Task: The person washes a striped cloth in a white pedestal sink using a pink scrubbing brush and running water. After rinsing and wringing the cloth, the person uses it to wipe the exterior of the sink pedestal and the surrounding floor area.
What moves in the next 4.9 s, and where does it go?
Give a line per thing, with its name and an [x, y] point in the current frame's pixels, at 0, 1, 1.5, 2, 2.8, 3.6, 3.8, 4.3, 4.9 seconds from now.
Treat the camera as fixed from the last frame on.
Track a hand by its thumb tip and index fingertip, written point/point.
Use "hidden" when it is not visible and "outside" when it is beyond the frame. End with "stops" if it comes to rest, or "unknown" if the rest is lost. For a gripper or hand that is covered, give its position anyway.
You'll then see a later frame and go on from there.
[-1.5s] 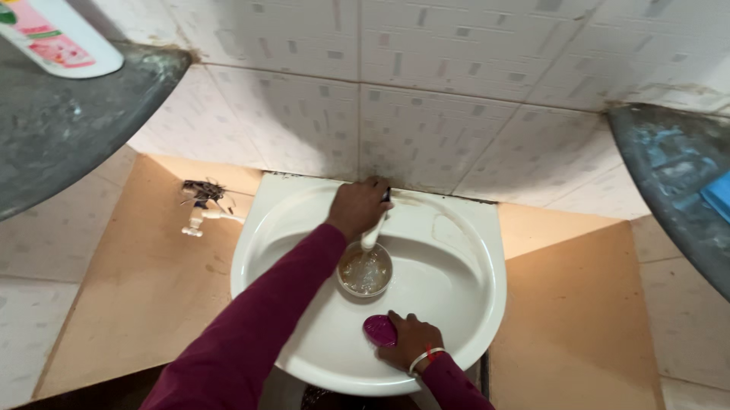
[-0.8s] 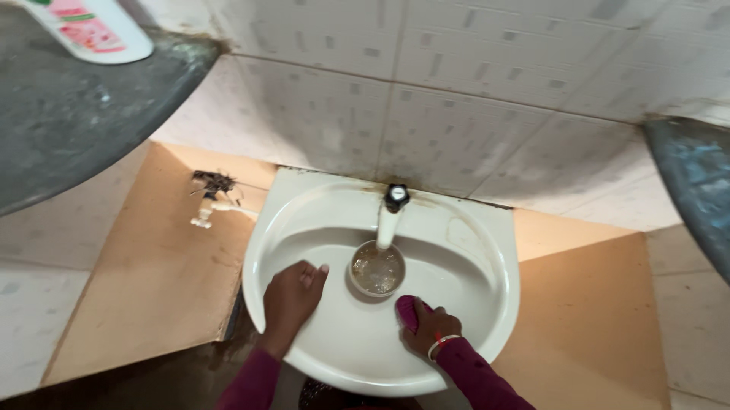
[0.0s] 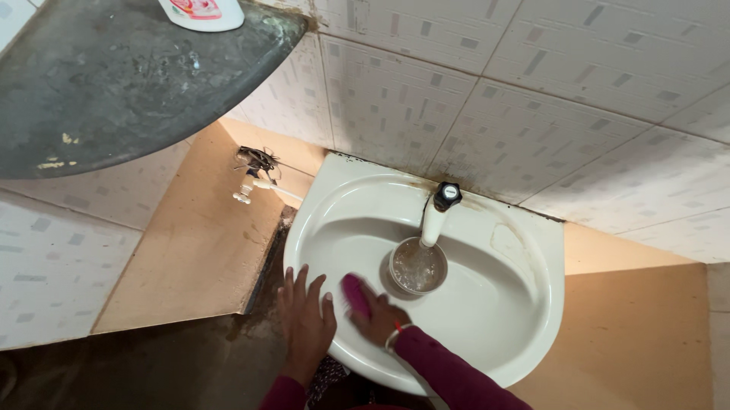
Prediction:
pink scrubbing brush: [357, 296] [378, 289] [440, 317] [393, 327] [460, 320] [411, 325] stops
black tap knob: [448, 195] [448, 195] [448, 195] [448, 195] [448, 195] [461, 201] stops
left hand: [327, 295]/[323, 278] [321, 302]/[313, 285] [348, 322]/[315, 286] [346, 323]/[316, 285] [347, 325]/[318, 289] [479, 216]/[455, 199] [466, 214]/[460, 196] [460, 218]/[465, 198] [460, 219]/[458, 193]
right hand: [352, 311]/[368, 277] [363, 302]/[384, 272] [433, 334]/[446, 299] [373, 339]/[394, 316] [441, 326]/[460, 315] [402, 335]/[421, 318] stops

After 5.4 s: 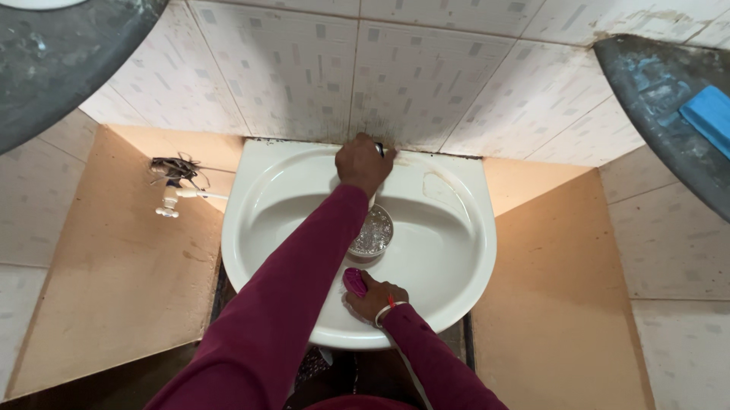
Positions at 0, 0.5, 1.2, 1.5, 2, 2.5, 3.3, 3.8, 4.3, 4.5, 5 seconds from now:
pink scrubbing brush: [356, 282] [353, 281] [355, 286] [355, 281] [358, 284] [386, 279] [319, 290] [300, 289] [290, 265] [266, 283] [300, 296]
left hand: [393, 154]/[367, 148] [375, 166]/[384, 145] [369, 172]/[385, 167] [391, 154]/[366, 147] [378, 165]/[375, 153] [333, 223]/[320, 200] [280, 285]/[282, 262] [245, 322]/[230, 296] [252, 318]/[230, 297] stops
right hand: [347, 296]/[366, 271] [345, 295]/[363, 269] [344, 300]/[361, 273] [346, 297]/[363, 268] [348, 298]/[365, 269] [380, 291]/[387, 268] [312, 307]/[324, 281] [287, 297]/[302, 260] [278, 276]/[297, 249] [266, 297]/[274, 260] [293, 301]/[299, 267]

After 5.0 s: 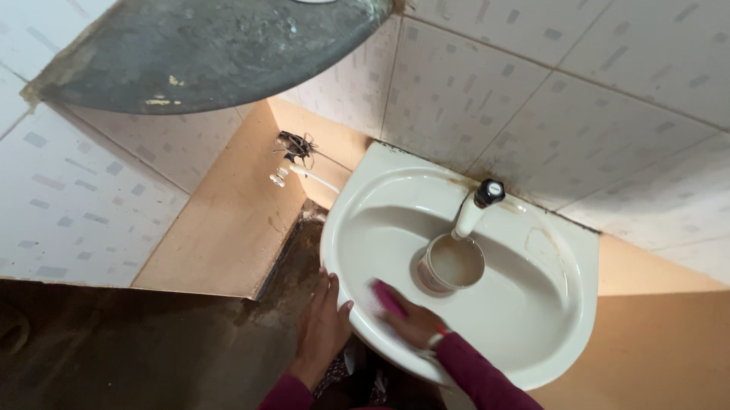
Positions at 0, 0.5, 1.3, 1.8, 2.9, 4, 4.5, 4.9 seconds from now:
pink scrubbing brush: [388, 300] [402, 307] [365, 278] [381, 289] [463, 297] stops
left hand: [350, 302]/[333, 273] [344, 302]/[328, 271] [347, 301]/[331, 271] [343, 297]/[326, 268] [452, 268]/[453, 261] unknown
right hand: [384, 302]/[392, 272] [391, 315]/[405, 287] [355, 295]/[370, 263] [374, 306]/[390, 273] [448, 264]/[453, 243] unknown

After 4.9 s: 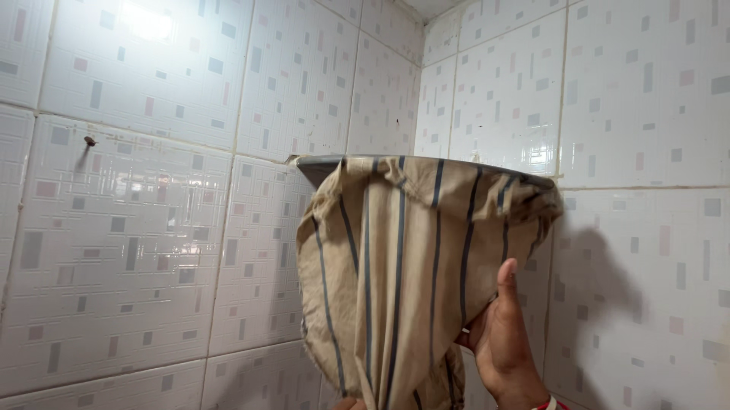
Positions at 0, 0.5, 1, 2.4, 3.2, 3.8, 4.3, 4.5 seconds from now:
beige striped cloth: [411, 268] [373, 366] outside outside outside outside outside outside
left hand: [345, 391]/[340, 356] [335, 357]/[314, 346] outside outside outside outside outside outside
right hand: [504, 258]/[472, 275] [397, 346]/[386, 340] outside outside outside outside outside outside

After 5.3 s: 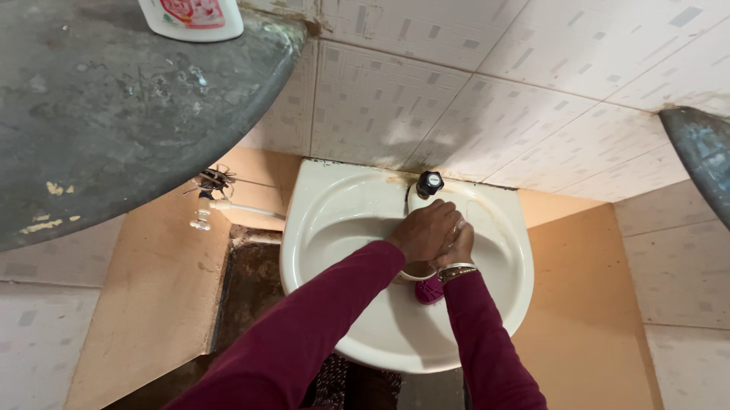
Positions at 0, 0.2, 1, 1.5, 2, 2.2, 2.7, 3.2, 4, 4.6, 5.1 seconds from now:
beige striped cloth: [453, 231] [461, 230] [436, 258] [415, 253] [464, 243] [475, 245] [490, 242] [510, 238] [543, 245] [545, 235] [529, 233]
left hand: [454, 231]/[454, 221] [466, 223]/[460, 213] [425, 251]/[433, 244] [409, 268]/[410, 256] [462, 251]/[454, 247] [477, 224]/[470, 233] [512, 217]/[502, 195] [523, 216]/[494, 212] [512, 199]/[503, 191] [532, 178]/[527, 180] [573, 159]/[551, 180]
right hand: [460, 216]/[444, 207] [474, 208]/[457, 204] [440, 267]/[438, 251] [418, 273]/[414, 259] [475, 239]/[476, 244] [486, 252]/[485, 226] [504, 244]/[507, 222] [561, 212]/[554, 214] [642, 191]/[631, 204] [622, 194]/[621, 187] [612, 197]/[593, 203]

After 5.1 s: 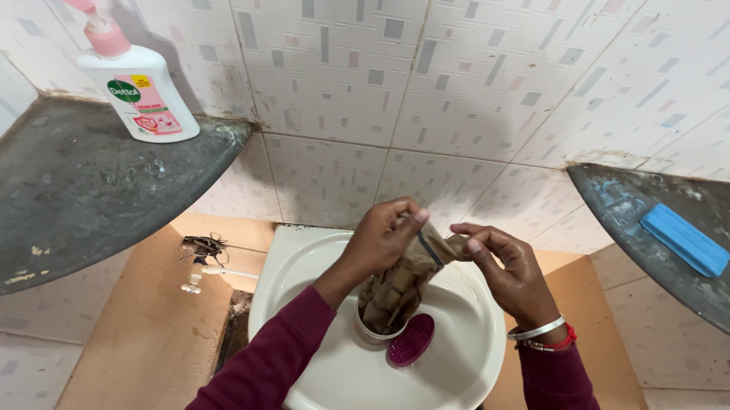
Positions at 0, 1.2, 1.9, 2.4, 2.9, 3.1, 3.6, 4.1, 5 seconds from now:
beige striped cloth: [401, 277] [413, 265] [396, 263] [419, 270] [412, 272] [417, 265] [419, 272] [398, 247] [404, 274]
left hand: [426, 212]/[421, 230] [304, 202]/[304, 223] [331, 189]/[319, 200] [355, 181]/[353, 179] [386, 226]/[365, 216] [387, 227]/[389, 199] [341, 261]/[329, 248] [308, 166]/[307, 175] [390, 248]/[392, 227]
right hand: [465, 243]/[458, 249] [586, 248]/[584, 228] [527, 260]/[523, 260] [530, 229]/[521, 214] [497, 234]/[485, 212] [515, 229]/[508, 204] [556, 230]/[548, 230] [535, 227]/[530, 218] [447, 230]/[442, 214]

